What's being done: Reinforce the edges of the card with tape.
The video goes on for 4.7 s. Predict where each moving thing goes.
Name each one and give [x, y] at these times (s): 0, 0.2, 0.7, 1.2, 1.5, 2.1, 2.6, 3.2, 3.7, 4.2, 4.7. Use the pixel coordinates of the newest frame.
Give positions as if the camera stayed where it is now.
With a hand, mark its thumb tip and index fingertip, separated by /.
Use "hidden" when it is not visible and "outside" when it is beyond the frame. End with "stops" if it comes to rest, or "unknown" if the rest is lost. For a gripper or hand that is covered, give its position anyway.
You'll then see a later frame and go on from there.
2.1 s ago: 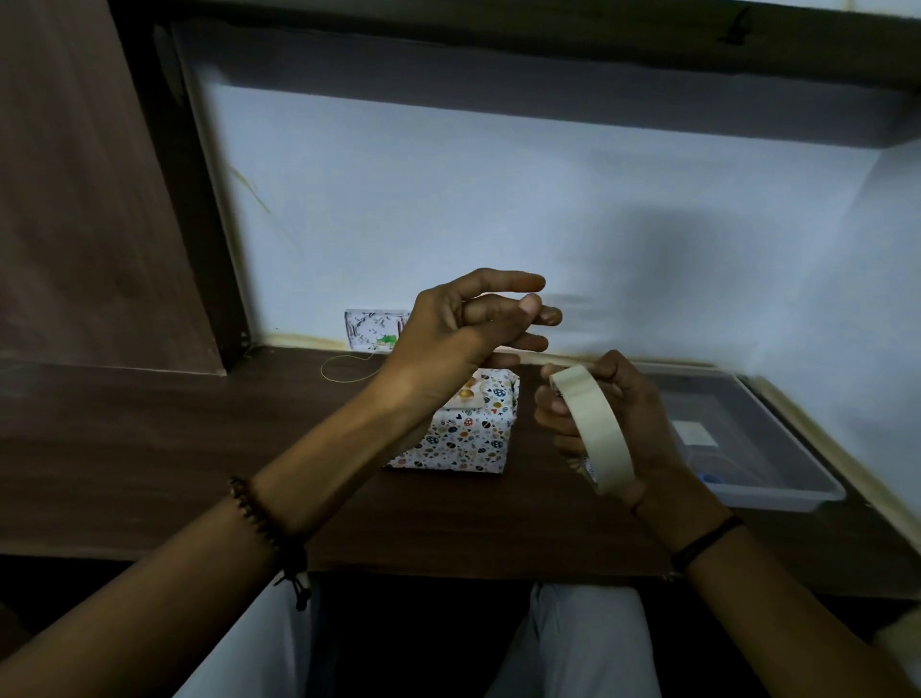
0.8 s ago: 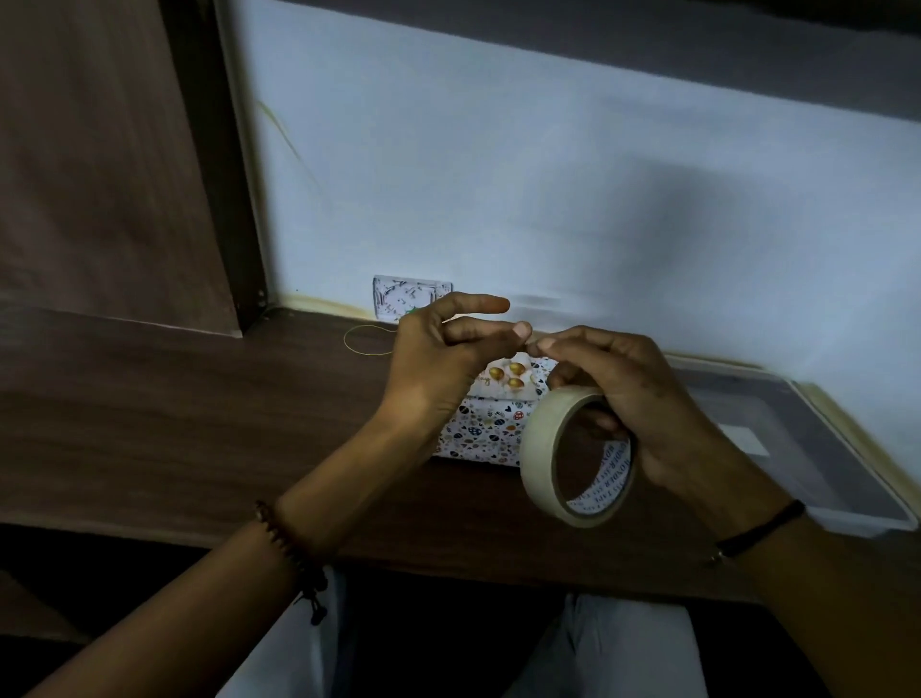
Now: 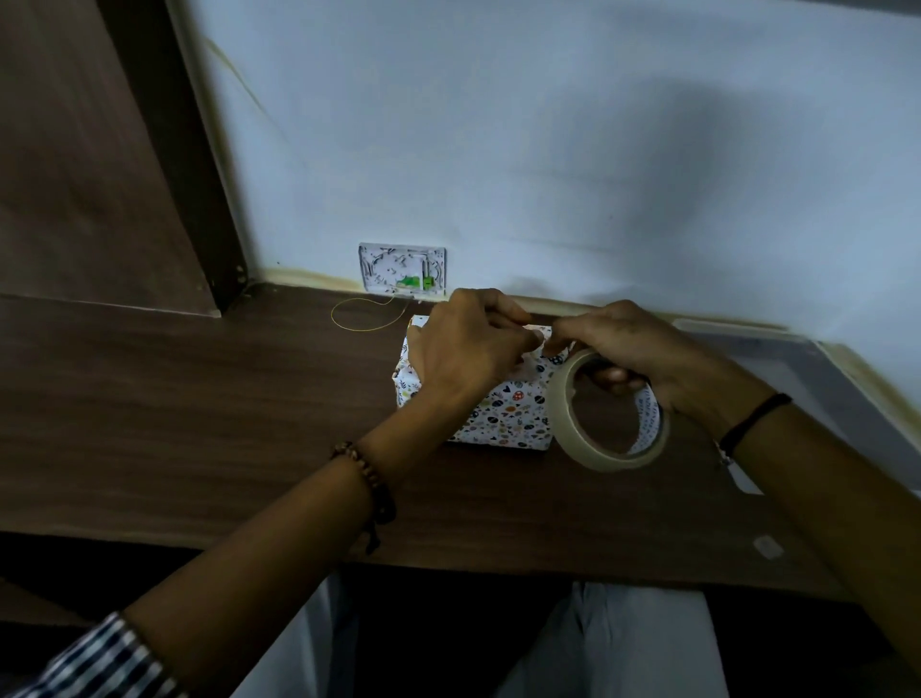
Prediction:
roll of clear tape: [607, 410] [606, 411] [608, 409] [606, 404] [611, 406] [615, 416] [623, 422] [626, 429] [661, 470] [653, 488] [631, 490]
short piece of clear tape: [544, 341] [540, 345] [532, 350] [530, 350] [532, 353] [530, 358] hidden hidden hidden hidden hidden
left hand: [545, 329]/[528, 323] [543, 331]/[528, 326] [525, 337]/[515, 324] [526, 338]/[515, 327] [527, 335]/[512, 326] [531, 335]/[519, 334] [548, 337]/[514, 341] [588, 371]/[610, 420] [664, 454]/[672, 475] [639, 498]/[662, 489] [605, 489]/[609, 511]
right hand: [550, 342]/[548, 360] [542, 342]/[544, 362] [541, 351]/[549, 370] [537, 352]/[551, 366] [538, 351]/[556, 371] [560, 359]/[574, 376] [563, 358]/[574, 383] [604, 301]/[595, 332] [658, 277]/[646, 347] [654, 278]/[644, 365] [656, 283]/[616, 376]

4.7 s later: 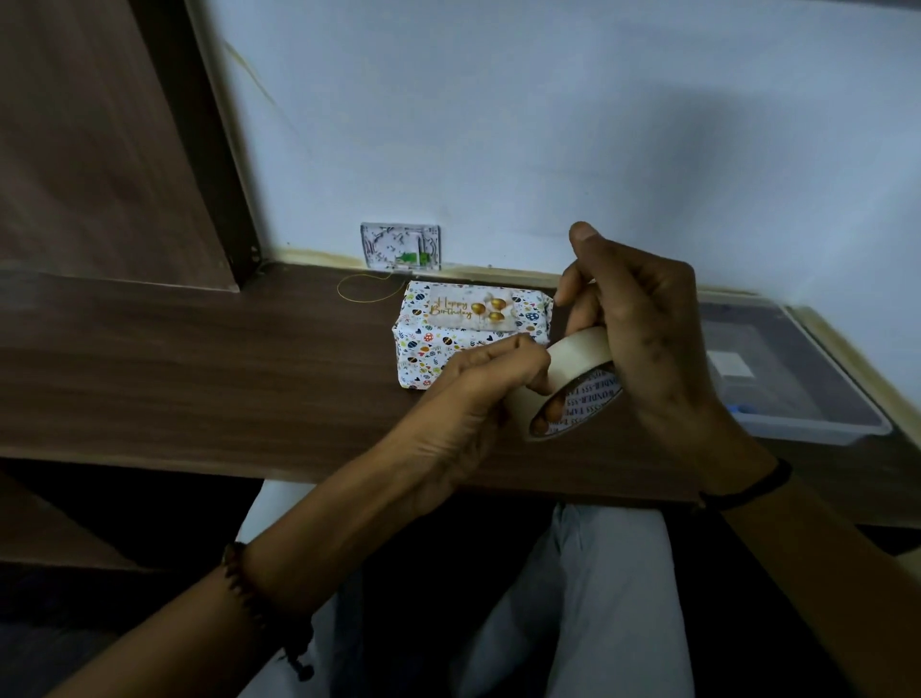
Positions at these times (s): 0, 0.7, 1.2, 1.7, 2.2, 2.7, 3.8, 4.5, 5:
roll of clear tape: [566, 384] [572, 380] [561, 376] [549, 329] [537, 321] [533, 340] [523, 367] [497, 396] [540, 411]
long strip of clear tape: hidden hidden hidden hidden hidden hidden hidden [584, 330] [601, 322]
left hand: [546, 384]/[545, 394] [572, 335]/[587, 369] [553, 355]/[578, 356] [555, 351]/[569, 290] [549, 358]/[551, 283] [539, 370]/[537, 302] [564, 358]/[570, 313] [564, 362]/[565, 339] [587, 361]/[578, 343]
right hand: [585, 229]/[558, 303] [600, 231]/[579, 291] [574, 238]/[562, 292] [588, 306]/[564, 275] [572, 310]/[561, 298] [544, 336]/[572, 328] [583, 333]/[612, 353] [610, 321]/[625, 332] unknown

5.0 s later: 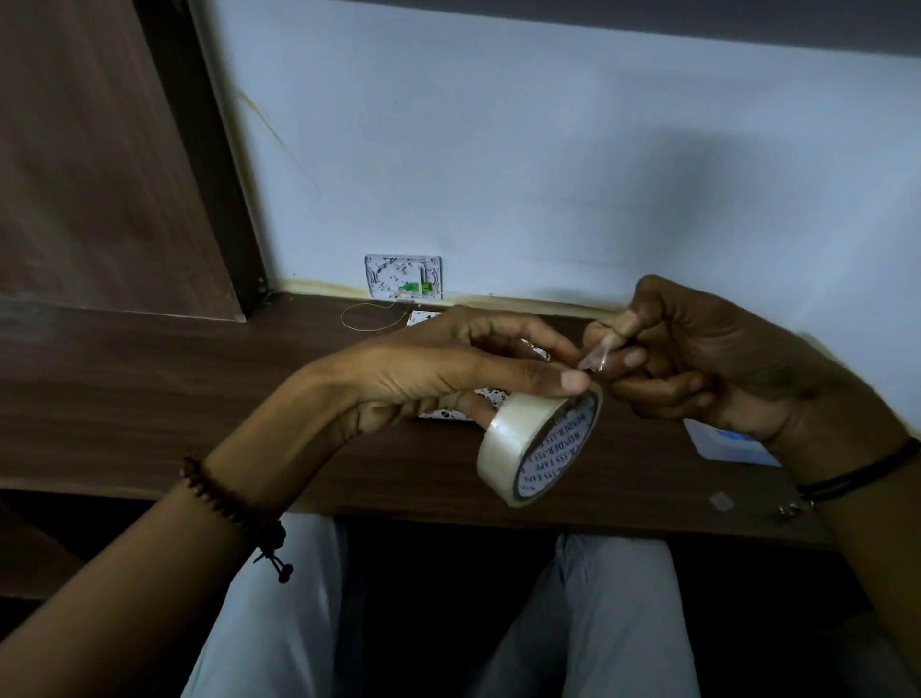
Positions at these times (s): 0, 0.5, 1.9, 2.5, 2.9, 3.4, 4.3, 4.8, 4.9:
roll of clear tape: [540, 442] [550, 441] [626, 464] [617, 458] [617, 462] [604, 472] [590, 483] [596, 459] [600, 464]
small blue-handled scissors: [727, 433] [727, 433] [727, 433] [734, 427] [742, 384] [711, 438] [702, 437] [670, 430] [676, 426]
left hand: [584, 394]/[576, 373] [587, 376]/[590, 380] [653, 406]/[656, 412] [632, 401]/[641, 406] [629, 407]/[638, 410] [620, 410]/[623, 417] [607, 407]/[611, 395] [602, 383]/[599, 353] [597, 386]/[589, 362]

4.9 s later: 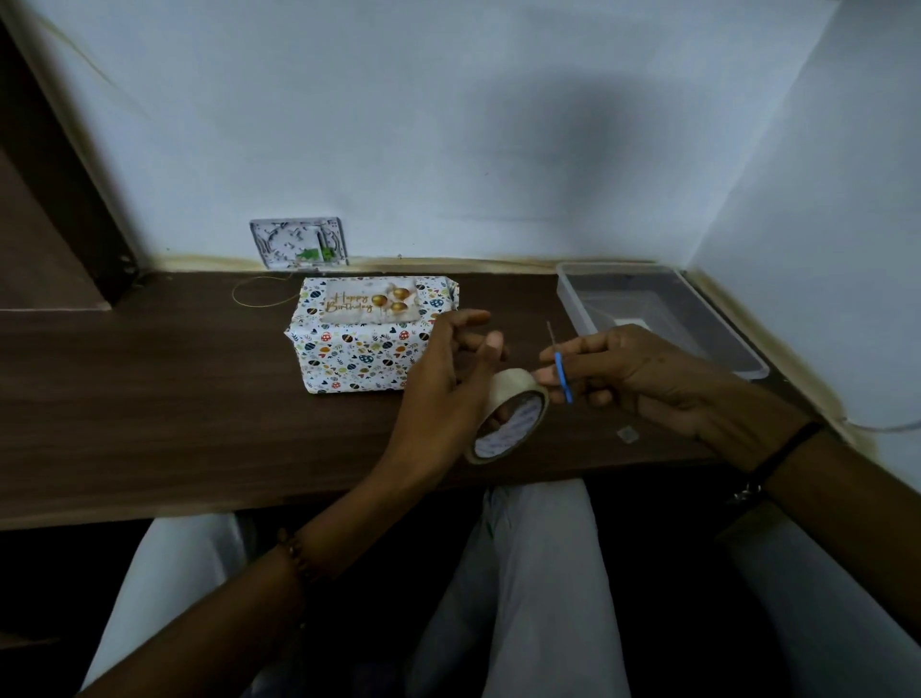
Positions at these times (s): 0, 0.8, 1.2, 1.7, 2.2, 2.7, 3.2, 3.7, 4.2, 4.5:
roll of clear tape: [505, 416] [523, 407] [515, 424] [516, 417] [516, 411] [527, 434] [524, 440] [529, 464] [535, 444] [530, 462]
small blue-handled scissors: [560, 367] [581, 364] [580, 366] [597, 351] [590, 342] [602, 330] [601, 333] [595, 336] [618, 316] [634, 296]
long strip of clear tape: hidden hidden [551, 385] [560, 370] [556, 361] [563, 359] [565, 365] [566, 375] [573, 363] [579, 348]
left hand: [496, 337]/[488, 314] [530, 398]/[530, 409] [537, 404]/[531, 420] [539, 390]/[541, 406] [541, 386]/[544, 401] [541, 384]/[550, 379] [542, 398]/[553, 391] [556, 413]/[557, 405] [540, 409]/[555, 392] [545, 411]/[559, 413]
right hand: [542, 371]/[538, 364] [566, 367]/[554, 365] [570, 363]/[555, 365] [589, 347]/[567, 349] [582, 340]/[557, 338] [595, 325]/[570, 326] [593, 328]/[570, 332] [583, 332]/[565, 333] [609, 310]/[594, 315] [623, 289]/[610, 291]

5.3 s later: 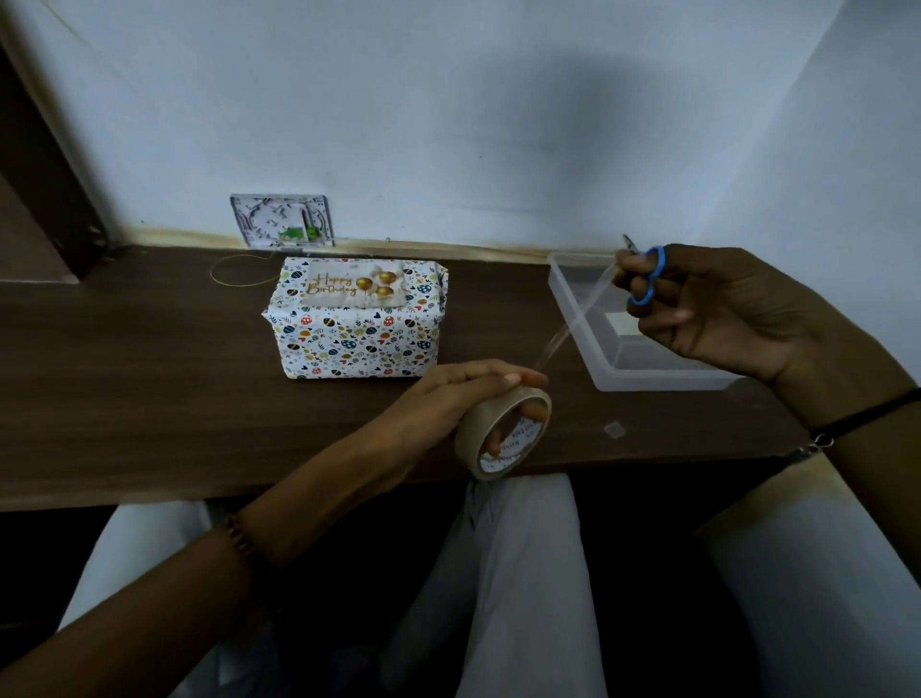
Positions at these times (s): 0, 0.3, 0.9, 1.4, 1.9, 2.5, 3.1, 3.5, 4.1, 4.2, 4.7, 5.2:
roll of clear tape: [504, 432] [505, 429] [468, 420] [454, 405] [449, 400] [456, 409] [450, 428] [480, 420] [488, 410] [486, 408] [475, 370] [458, 379]
small blue-handled scissors: [648, 269] [652, 265] [685, 240] [553, 342] [548, 357] [549, 355] [549, 360] [551, 389] [567, 361] [576, 352] [549, 336] [516, 330]
long strip of clear tape: [576, 319] [579, 316] [596, 308] [535, 389] hidden hidden hidden hidden hidden hidden hidden hidden
left hand: [508, 381]/[535, 384] [507, 402]/[546, 376] [508, 376]/[516, 372] [484, 358]/[493, 353] [472, 355]/[471, 339] [479, 359]/[482, 349] [490, 353]/[503, 354] [506, 357]/[525, 376] [526, 350]/[523, 362] [529, 347]/[523, 359] [496, 295]/[509, 285] [458, 352]/[464, 346]
right hand: [639, 262]/[625, 263] [643, 257]/[628, 257] [676, 235]/[669, 229] [546, 349]/[544, 350] [550, 370]/[542, 344] [543, 369]/[544, 337] [548, 373]/[541, 326] [552, 395]/[547, 323] [570, 375]/[562, 339] [573, 367]/[569, 339] [538, 339]/[529, 332] [510, 363]/[494, 323]

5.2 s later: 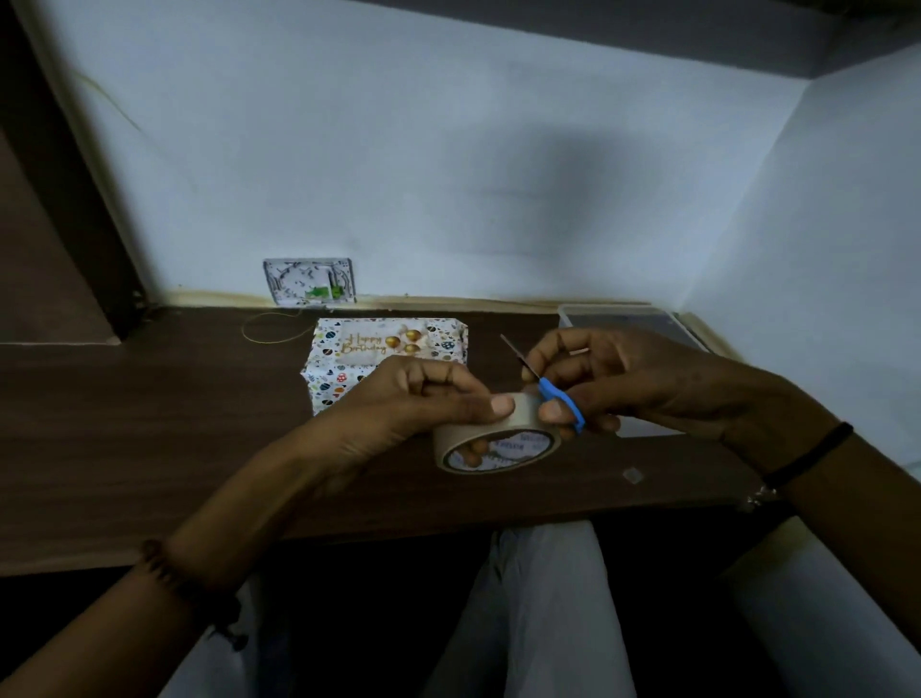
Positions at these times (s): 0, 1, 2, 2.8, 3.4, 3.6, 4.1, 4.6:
roll of clear tape: [498, 435] [481, 444] [485, 442] [486, 470] [486, 470] [487, 468] [493, 470] [497, 469]
small blue-handled scissors: [548, 389] [537, 395] [556, 402] [529, 417] [519, 419] [521, 416] [529, 415] [542, 412]
left hand: [499, 411]/[501, 404] [467, 449]/[485, 429] [485, 412]/[456, 421] [483, 445]/[492, 469] [480, 451]/[475, 461] [479, 433]/[470, 467] [470, 437]/[476, 464] [488, 443]/[509, 458]
right hand: [545, 419]/[526, 381] [539, 421]/[516, 386] [555, 431]/[525, 393] [531, 450]/[510, 411] [520, 452]/[505, 409] [526, 453]/[508, 410] [528, 460]/[515, 408] [540, 449]/[518, 404]

